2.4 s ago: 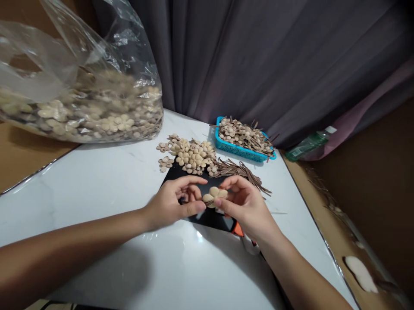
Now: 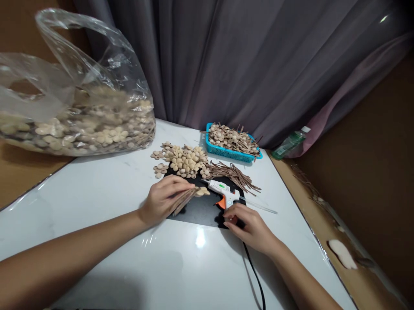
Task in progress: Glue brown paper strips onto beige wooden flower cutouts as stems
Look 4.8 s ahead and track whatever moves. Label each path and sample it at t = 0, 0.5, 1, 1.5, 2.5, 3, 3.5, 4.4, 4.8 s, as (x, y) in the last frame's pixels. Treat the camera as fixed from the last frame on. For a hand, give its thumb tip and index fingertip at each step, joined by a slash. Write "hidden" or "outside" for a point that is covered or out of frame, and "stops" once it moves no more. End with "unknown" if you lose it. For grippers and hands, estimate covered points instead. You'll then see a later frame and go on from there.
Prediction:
beige flower with brown strips: (202, 191) (203, 206) (206, 213) (206, 215) (206, 215) (205, 215) (204, 212) (205, 215) (205, 216)
left hand: (189, 194)/(195, 189) (190, 210)/(201, 206) (195, 215)/(204, 213) (195, 218)/(203, 212) (203, 213)/(204, 215) (206, 208)/(202, 211) (204, 205)/(200, 187) (204, 209)/(199, 185) (202, 210)/(197, 185)
right hand: (228, 223)/(225, 221) (220, 197)/(219, 197) (223, 210)/(225, 203) (214, 227)/(209, 215) (210, 214)/(216, 203) (209, 210)/(217, 202) (209, 208)/(217, 200) (208, 211)/(218, 200) (210, 212)/(224, 203)

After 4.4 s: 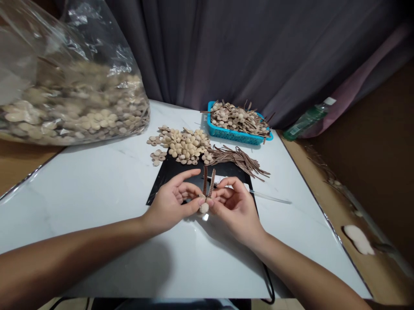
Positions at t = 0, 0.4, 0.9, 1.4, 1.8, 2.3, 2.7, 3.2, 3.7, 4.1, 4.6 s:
beige flower with brown strips: (205, 206) (205, 208) (206, 210) (205, 206) (209, 202) (203, 207) (204, 206) (207, 204) (213, 199) (214, 197) (204, 200)
left hand: (204, 200)/(199, 172) (202, 200)/(195, 173) (199, 210)/(195, 178) (202, 202)/(194, 175) (195, 201)/(195, 179) (206, 209)/(202, 195) (207, 205)/(202, 197) (199, 189)/(192, 202) (200, 188)/(193, 197) (194, 189)/(187, 203) (205, 205)/(201, 201)
right hand: (208, 202)/(220, 189) (210, 203)/(227, 192) (214, 210)/(231, 203) (209, 207)/(223, 193) (224, 211)/(222, 212) (215, 230)/(212, 228) (213, 226)/(209, 226) (217, 220)/(217, 226) (222, 219)/(220, 223) (225, 213)/(222, 218) (215, 223)/(209, 224)

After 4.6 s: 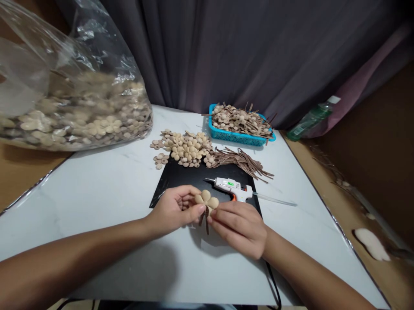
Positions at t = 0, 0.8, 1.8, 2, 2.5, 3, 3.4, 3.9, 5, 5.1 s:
beige flower with brown strips: (206, 203) (205, 207) (203, 202) (204, 199) (206, 198) (208, 204) (208, 208) (206, 208) (208, 222) (208, 222)
left hand: (207, 208)/(203, 204) (200, 211)/(197, 211) (199, 207)/(196, 205) (202, 205)/(197, 200) (203, 198)/(198, 197) (208, 201)/(203, 206) (211, 215)/(207, 208) (209, 214)/(214, 200) (204, 227)/(205, 225) (205, 228)/(206, 225)
right hand: (217, 226)/(211, 227) (215, 212)/(213, 216) (222, 209)/(222, 216) (227, 212)/(228, 212) (233, 228)/(223, 231) (216, 219)/(206, 214) (218, 223)/(211, 221) (220, 222)/(208, 219) (226, 226)/(215, 230) (226, 226)/(214, 230)

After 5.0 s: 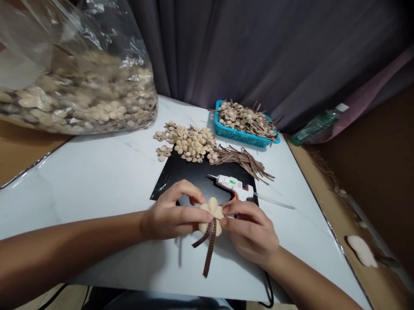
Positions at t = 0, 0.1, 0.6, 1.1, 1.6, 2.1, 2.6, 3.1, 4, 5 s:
beige flower with brown strips: (212, 217) (212, 217) (208, 211) (208, 209) (207, 216) (208, 214) (206, 215) (210, 211) (202, 227) hidden
left hand: (207, 223)/(210, 220) (207, 223)/(210, 220) (207, 217)/(211, 218) (209, 210)/(211, 210) (210, 196)/(203, 220) (210, 205)/(205, 218) (209, 202)/(204, 209) (205, 204)/(204, 209) (204, 187)/(208, 188) (188, 162)/(185, 168)
right hand: (229, 222)/(219, 226) (229, 223)/(218, 226) (227, 217)/(213, 220) (218, 214)/(215, 215) (215, 204)/(216, 216) (216, 203)/(216, 215) (214, 207)/(215, 218) (220, 205)/(217, 212) (207, 215)/(213, 226) (236, 124)/(242, 127)

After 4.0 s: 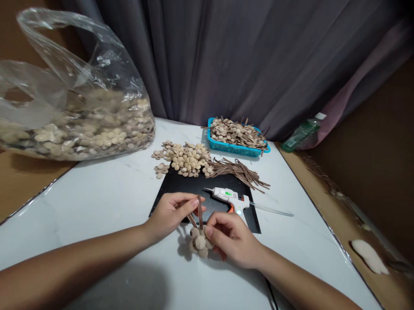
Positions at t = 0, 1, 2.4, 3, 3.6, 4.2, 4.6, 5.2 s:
left hand: (200, 201)/(203, 201) (184, 178)/(181, 184) (193, 224)/(194, 234) (198, 230)/(211, 225) (199, 230)/(208, 229) (176, 174)/(177, 163) (176, 173)/(176, 171) (171, 156)/(169, 158)
right hand: (204, 229)/(210, 240) (226, 139)/(232, 141) (216, 230)/(214, 241) (209, 229)/(211, 219) (206, 232)/(210, 226) (236, 229)/(242, 242) (240, 225)/(255, 236) (241, 221)/(245, 224)

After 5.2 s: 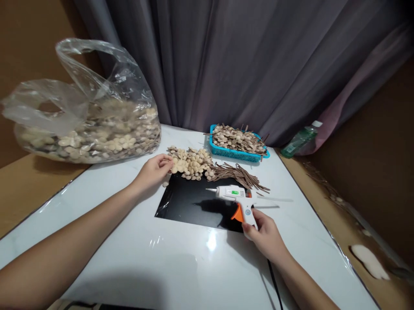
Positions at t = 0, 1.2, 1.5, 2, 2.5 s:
white hot glue gun: (241, 201) (340, 246) (368, 262) (289, 229) (250, 194)
beige flower cutout: (176, 165) hidden hidden hidden (173, 177)
right hand: (241, 222)/(245, 225) (292, 281)/(306, 274) (313, 296)/(319, 288) (258, 252)/(255, 240) (235, 207)/(229, 200)

